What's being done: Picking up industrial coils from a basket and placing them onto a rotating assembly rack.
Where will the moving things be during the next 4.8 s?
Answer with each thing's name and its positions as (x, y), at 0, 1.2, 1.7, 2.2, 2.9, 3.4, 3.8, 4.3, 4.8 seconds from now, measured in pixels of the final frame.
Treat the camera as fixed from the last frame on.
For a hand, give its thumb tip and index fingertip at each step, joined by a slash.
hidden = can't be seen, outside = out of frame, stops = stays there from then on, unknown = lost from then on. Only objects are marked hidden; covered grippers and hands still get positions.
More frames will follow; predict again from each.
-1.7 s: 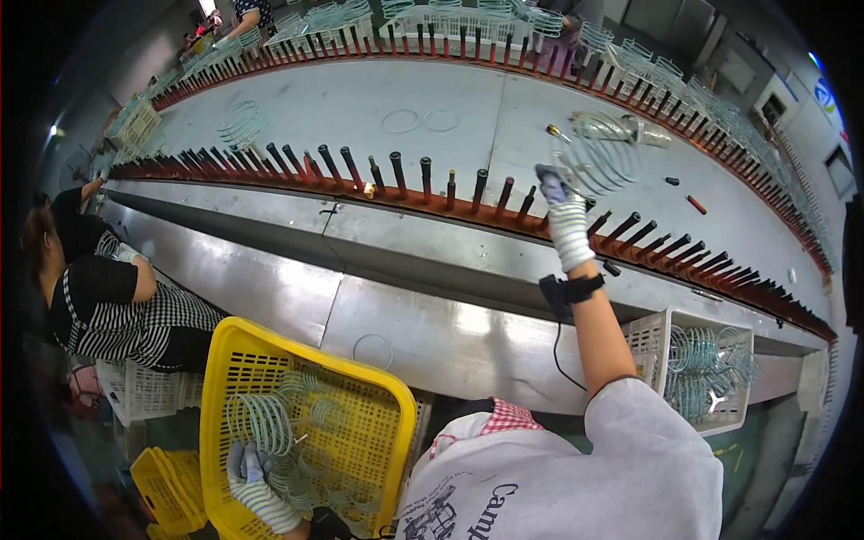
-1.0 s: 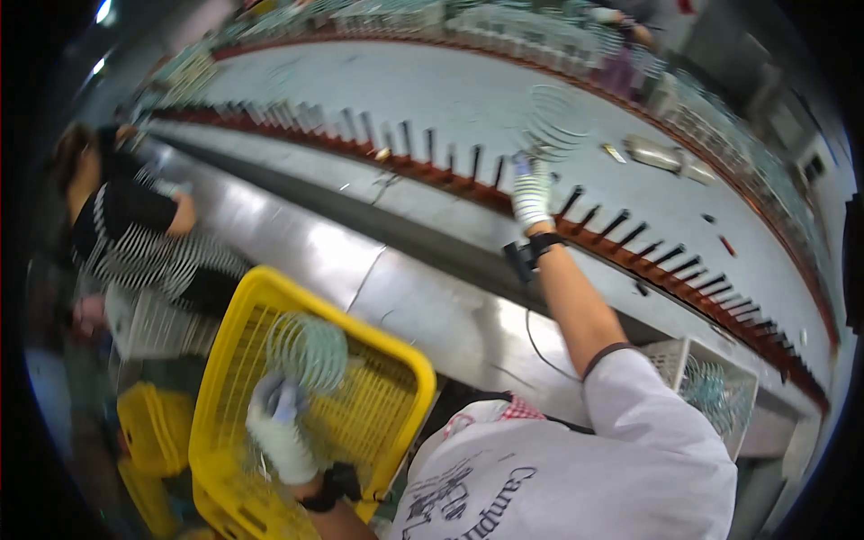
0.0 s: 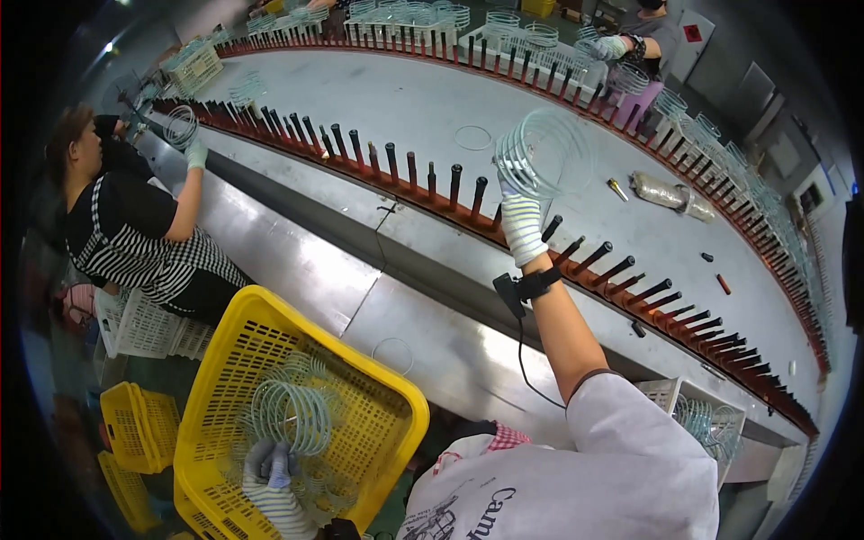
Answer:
pale green wire coil: (543, 155) (502, 138) (502, 138) hidden hidden hidden hidden hidden hidden
pale green wire coil: (292, 416) (466, 409) (718, 251) (702, 230) hidden hidden hidden hidden hidden
pale green wire coil: hidden hidden hidden hidden outside outside outside outside (482, 539)
left hand: (275, 450)/(267, 442) (476, 473)/(463, 450) (387, 488)/(367, 460) outside outside outside outside outside outside
right hand: (500, 176)/(497, 156) (530, 442)/(513, 427) (692, 266)/(684, 262) (667, 266)/(668, 252) (640, 431)/(641, 407) outside/(462, 526) outside outside outside

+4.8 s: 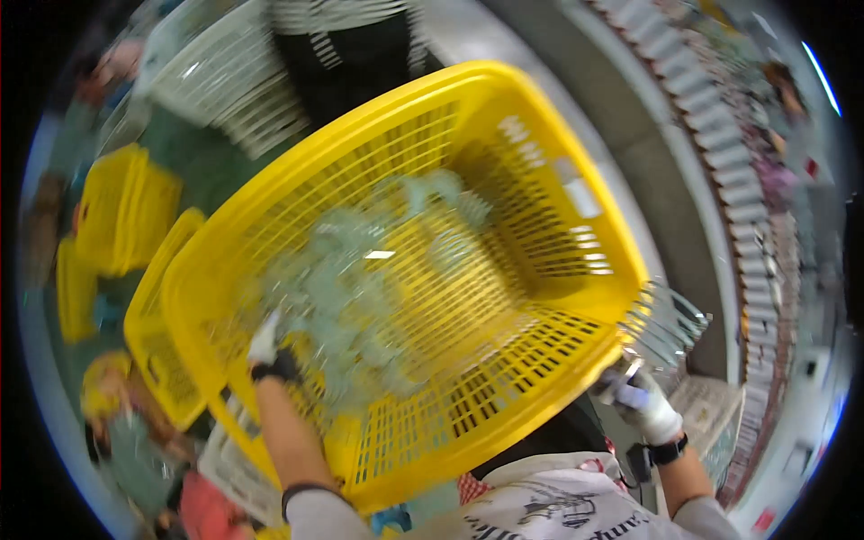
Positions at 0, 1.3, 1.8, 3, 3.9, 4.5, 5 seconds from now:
pale green wire coil: (664, 325) (792, 243) (790, 222) (795, 221) (788, 264) (823, 339) (823, 339)
pale green wire coil: hidden (769, 296) (825, 351) (765, 450) (743, 475) (770, 463) (790, 440)
pale green wire coil: hidden (674, 287) (768, 330) (715, 460) (694, 484) (731, 457) (738, 475)
left hand: (275, 319)/(276, 320) (664, 376)/(646, 346) (751, 377)/(738, 379) (702, 480)/(697, 472) (688, 497)/(685, 487) (725, 471)/(724, 456) (730, 479)/(730, 471)
right hand: (622, 391)/(607, 377) (768, 243)/(766, 241) (764, 224)/(762, 224) (773, 227)/(767, 219) (767, 262)/(759, 255) (728, 473)/(726, 463) (785, 413)/(780, 411)

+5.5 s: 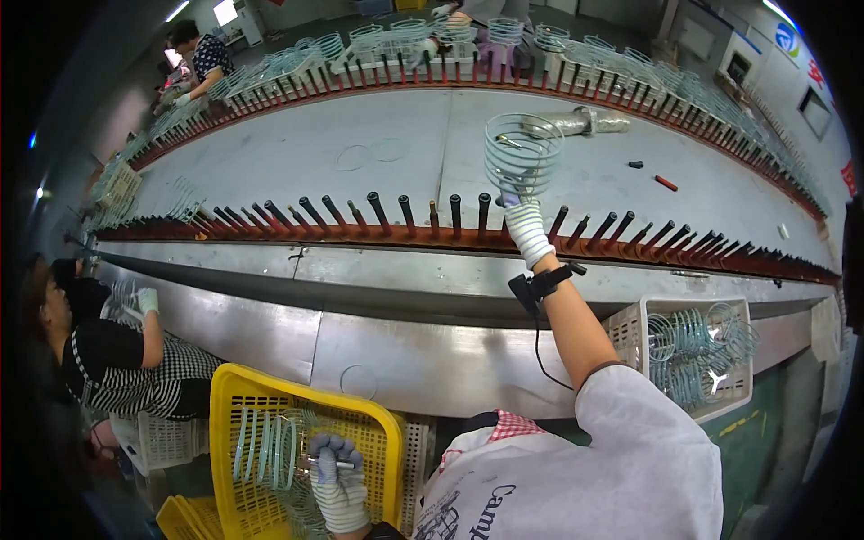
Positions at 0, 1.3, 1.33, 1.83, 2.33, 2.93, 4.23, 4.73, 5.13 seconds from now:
pale green wire coil: (522, 153) (481, 116) (477, 109) (531, 151) (254, 167) stops
pale green wire coil: (270, 450) (417, 532) (422, 534) (454, 533) (501, 441) (593, 155) (329, 322) stops
pale green wire coil: hidden hidden hidden hidden hidden hidden (391, 447) (388, 495) (417, 425)
left hand: (322, 453)/(320, 438) (505, 514)/(492, 488) (510, 517)/(496, 488) (531, 490)/(512, 462) (562, 431)/(551, 421) (474, 460)/(460, 445) (394, 451)/(400, 452) (402, 516)/(408, 513) (330, 494)/(328, 495)
right hand: (503, 187)/(501, 192) (500, 168)/(496, 159) (509, 165)/(504, 154) (539, 193)/(540, 194) (575, 407)/(552, 414) (577, 204)/(578, 203) (553, 361)/(546, 349) (419, 456)/(385, 455) (454, 430)/(450, 423)

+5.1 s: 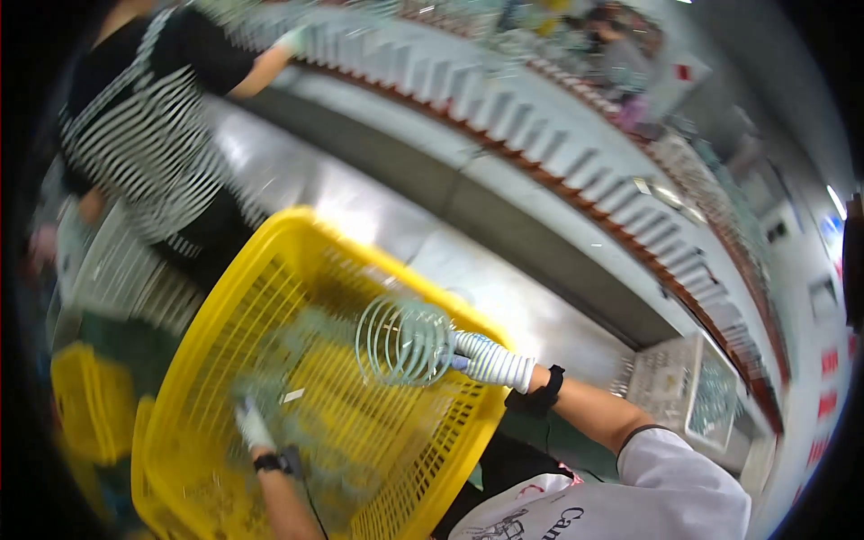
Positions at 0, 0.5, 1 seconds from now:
pale green wire coil: (404, 340) (718, 223) (652, 172)
pale green wire coil: hidden (278, 380) (348, 405)
left hand: (252, 398)/(248, 399) (269, 389)/(268, 393) (332, 421)/(338, 417)
right hand: (447, 360)/(441, 351) (683, 216)/(676, 222) (621, 202)/(622, 205)

